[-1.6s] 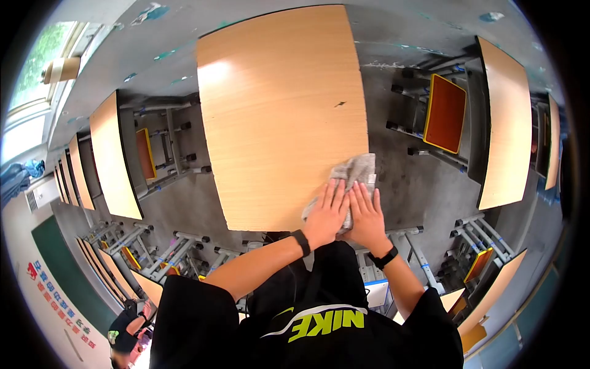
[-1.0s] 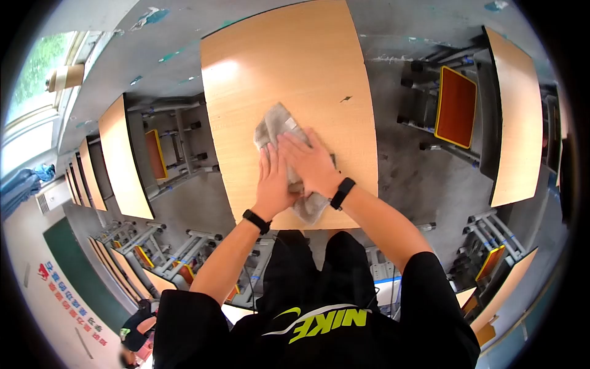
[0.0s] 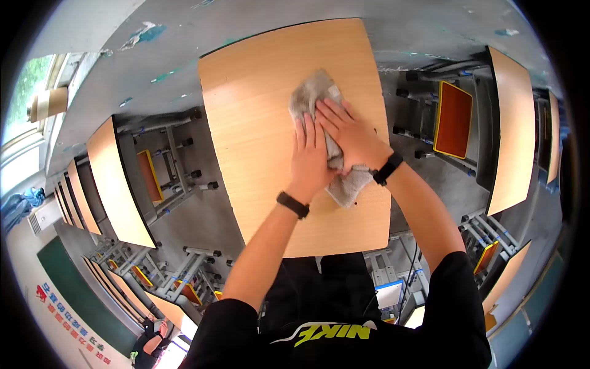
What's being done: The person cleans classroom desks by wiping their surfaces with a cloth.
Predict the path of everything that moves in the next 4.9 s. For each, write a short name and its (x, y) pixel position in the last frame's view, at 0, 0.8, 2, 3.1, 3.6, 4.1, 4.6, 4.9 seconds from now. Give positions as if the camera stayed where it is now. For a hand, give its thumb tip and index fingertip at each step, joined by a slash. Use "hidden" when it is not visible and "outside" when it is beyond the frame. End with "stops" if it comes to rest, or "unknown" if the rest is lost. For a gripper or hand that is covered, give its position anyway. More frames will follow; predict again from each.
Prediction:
gray cleaning cloth: (327, 137) (337, 87) (359, 215) (214, 304) (173, 295) (142, 277) (131, 273) (123, 281)
left hand: (339, 169)/(318, 119) (332, 107)/(330, 65) (339, 241)/(356, 222) (214, 310)/(200, 302) (179, 301)/(163, 292) (148, 281)/(136, 269) (136, 280)/(127, 273) (127, 286)/(121, 283)
right hand: (346, 167)/(321, 112) (343, 119)/(339, 57) (358, 241)/(364, 228) (224, 303)/(212, 296) (183, 295)/(168, 287) (146, 280)/(129, 267) (125, 249)/(125, 246) (124, 261)/(125, 259)

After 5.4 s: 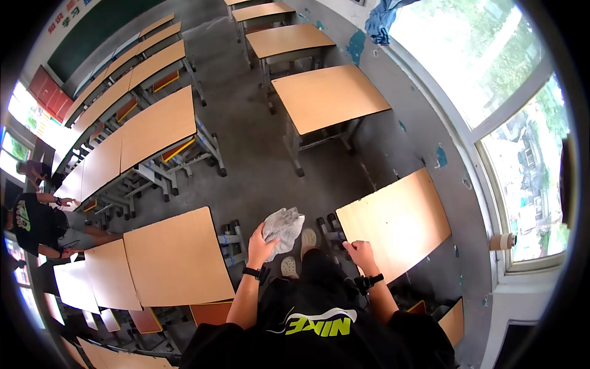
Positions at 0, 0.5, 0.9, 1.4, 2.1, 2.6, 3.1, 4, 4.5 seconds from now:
gray cleaning cloth: (282, 231) (251, 149) (239, 113) (210, 66) (201, 47) (194, 39) (195, 26) (193, 5) outside
left hand: (278, 238)/(265, 222) (246, 155)/(234, 144) (235, 116)/(224, 112) (207, 69)/(200, 67) (200, 47)/(194, 49) (193, 39)/(188, 42) (193, 26)/(190, 28) (192, 6)/(188, 6) outside
right hand: (344, 243)/(352, 250) (298, 76)/(303, 79) outside outside outside outside (224, 14)/(226, 15) outside outside

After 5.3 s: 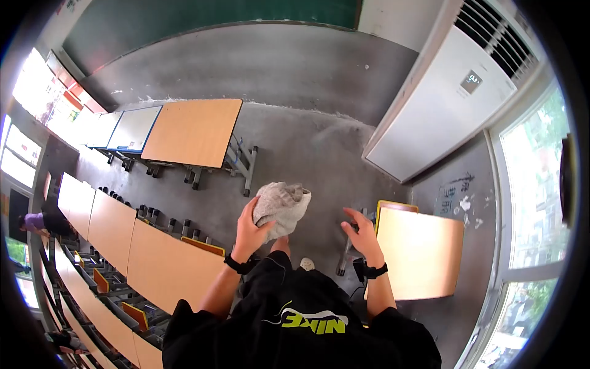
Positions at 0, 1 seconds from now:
gray cleaning cloth: (281, 208) (285, 67)
left hand: (272, 220)/(258, 196) (283, 71)/(272, 64)
right hand: (344, 223)/(347, 209) (336, 83)/(336, 83)

